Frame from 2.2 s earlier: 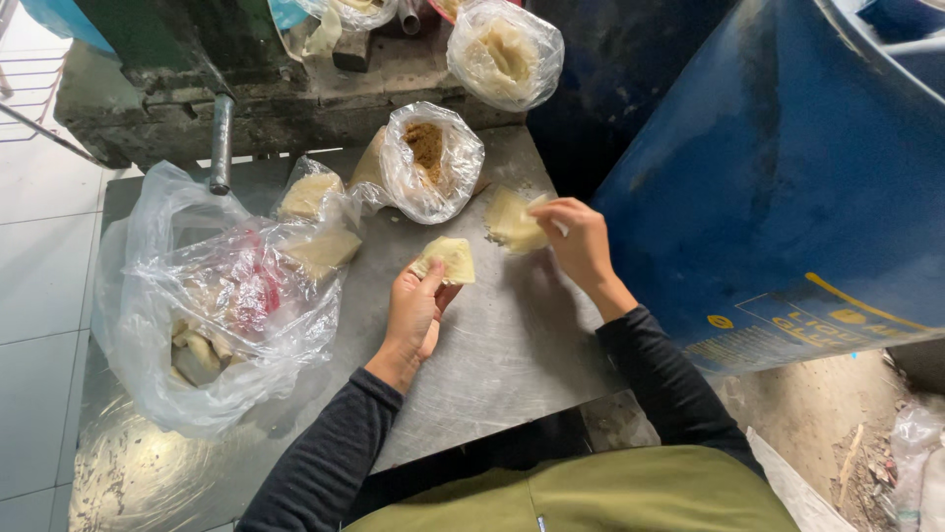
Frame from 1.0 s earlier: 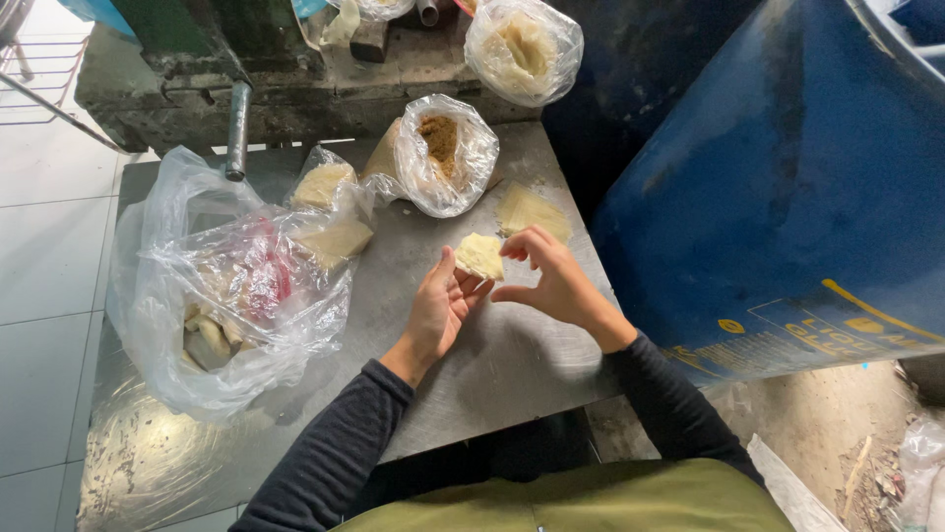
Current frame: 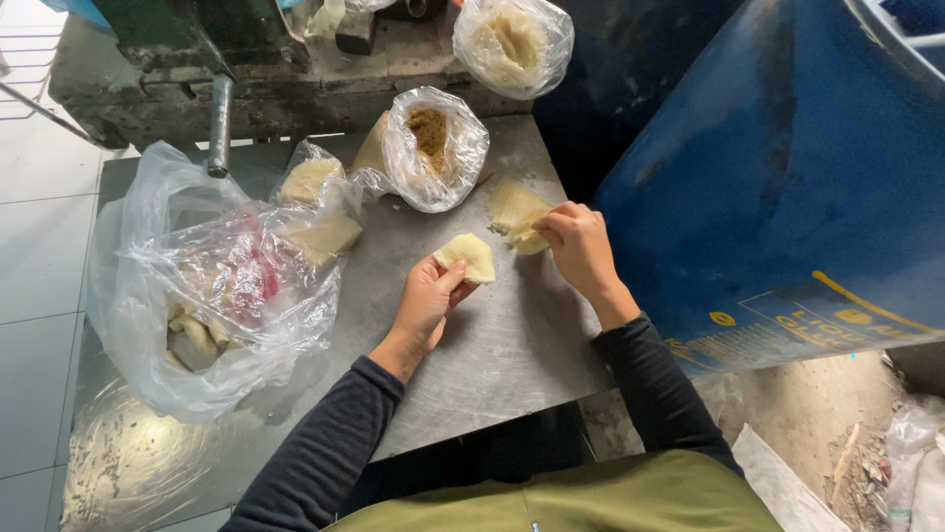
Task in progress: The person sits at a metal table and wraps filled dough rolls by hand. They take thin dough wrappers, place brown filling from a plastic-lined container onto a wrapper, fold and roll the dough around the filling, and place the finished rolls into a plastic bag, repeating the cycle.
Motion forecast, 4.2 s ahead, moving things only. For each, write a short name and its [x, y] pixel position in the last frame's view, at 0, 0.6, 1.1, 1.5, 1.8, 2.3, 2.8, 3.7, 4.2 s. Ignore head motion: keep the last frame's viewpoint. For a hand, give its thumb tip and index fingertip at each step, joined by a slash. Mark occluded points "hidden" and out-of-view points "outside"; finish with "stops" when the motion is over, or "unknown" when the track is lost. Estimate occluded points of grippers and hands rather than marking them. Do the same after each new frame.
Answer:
thin pale dough wrapper: hidden hidden hidden [493, 278] [490, 275] [510, 248] [574, 212] [561, 223] [559, 218]
left hand: [462, 260]/[472, 247] [463, 259]/[471, 247] [464, 260]/[487, 253] [486, 275]/[489, 260] [479, 279]/[484, 260] [479, 268]/[484, 253] [467, 264]/[471, 249] stops
right hand: [543, 226]/[538, 224] [548, 243]/[543, 246] [494, 288]/[500, 264] [500, 269]/[493, 269] [496, 265]/[494, 264] [527, 237]/[515, 230] [582, 208]/[576, 200] [572, 212]/[567, 209] [573, 208]/[568, 205]

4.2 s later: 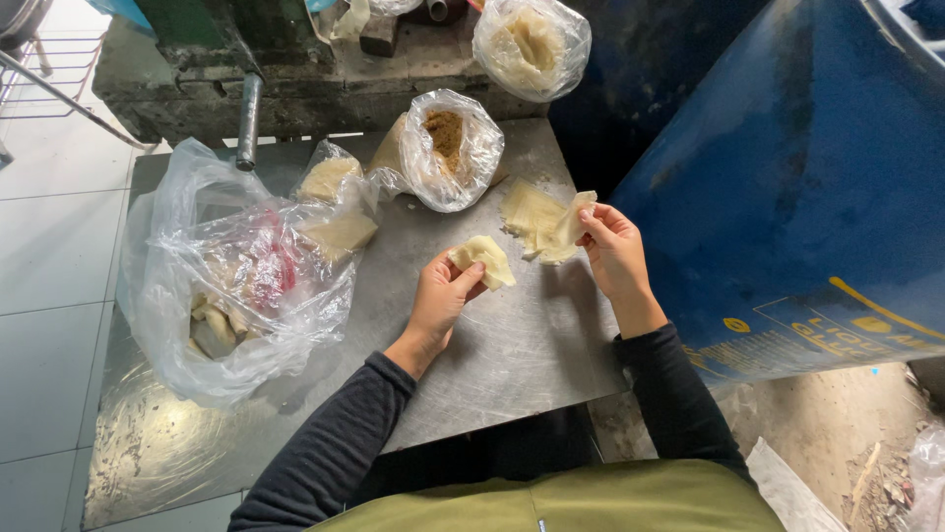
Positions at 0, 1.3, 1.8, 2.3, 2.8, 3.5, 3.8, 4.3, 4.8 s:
thin pale dough wrapper: [573, 222] [549, 235] [552, 232] hidden hidden hidden hidden hidden hidden
right hand: [587, 212]/[582, 209] [554, 256]/[550, 252] [503, 295]/[515, 272] [572, 237]/[567, 233] [575, 263]/[560, 261] [543, 260]/[536, 266] [569, 239]/[570, 231] [578, 250]/[582, 250] [586, 244]/[585, 247]

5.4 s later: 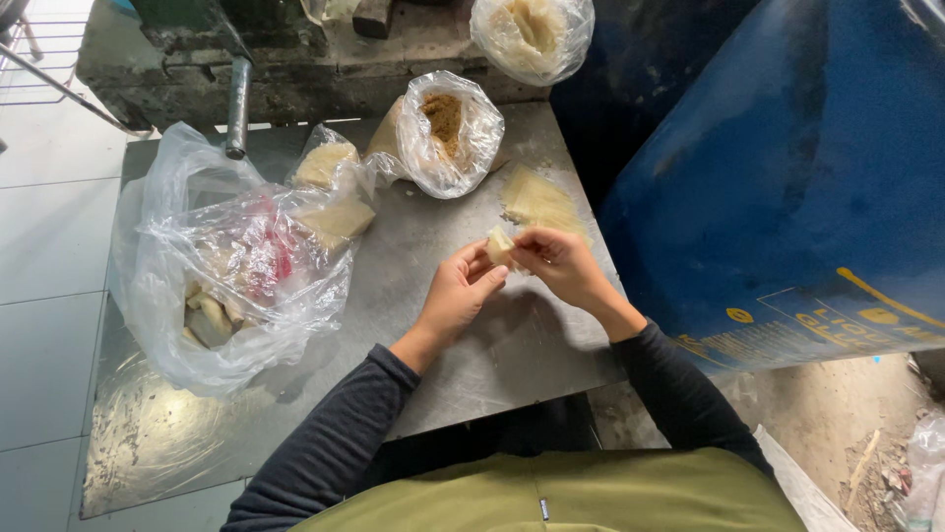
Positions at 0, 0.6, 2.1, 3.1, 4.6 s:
small stack of pale dough wrappers: [499, 247] [477, 257] [540, 249] [544, 255] [551, 248]
thin pale dough wrapper: [506, 251] [554, 245] [551, 220] hidden hidden
left hand: [501, 271]/[497, 240] [482, 252]/[482, 249] [509, 247]/[525, 240] [549, 270]/[532, 280] [551, 270]/[509, 225]
right hand: [509, 256]/[509, 248] [568, 253]/[565, 245] [572, 249]/[565, 226] [548, 256]/[559, 238] [591, 133]/[574, 131]

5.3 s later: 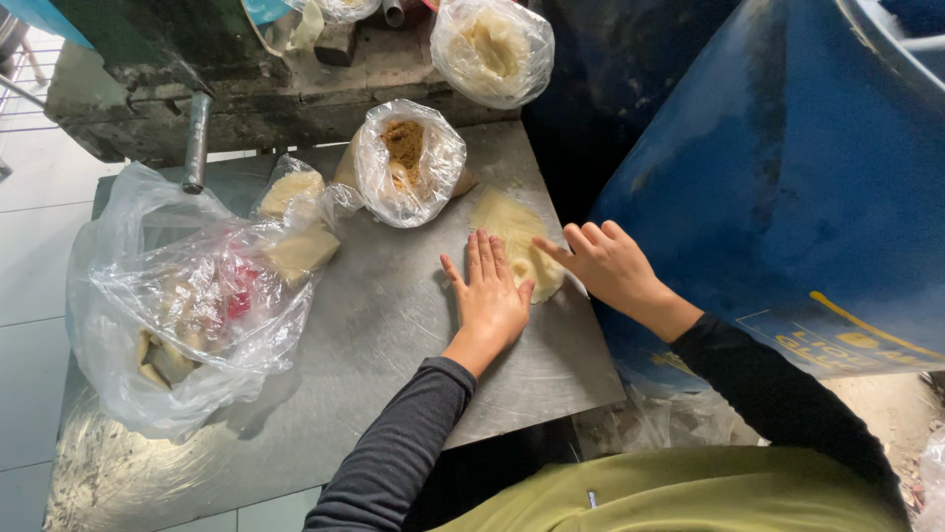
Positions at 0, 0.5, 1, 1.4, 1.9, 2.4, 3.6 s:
right hand: [576, 255]/[531, 236] [556, 242]/[506, 251] [558, 222]/[499, 203] [562, 214]/[514, 198] [537, 155]/[493, 136] [513, 75]/[494, 64] [564, 238]/[513, 246]

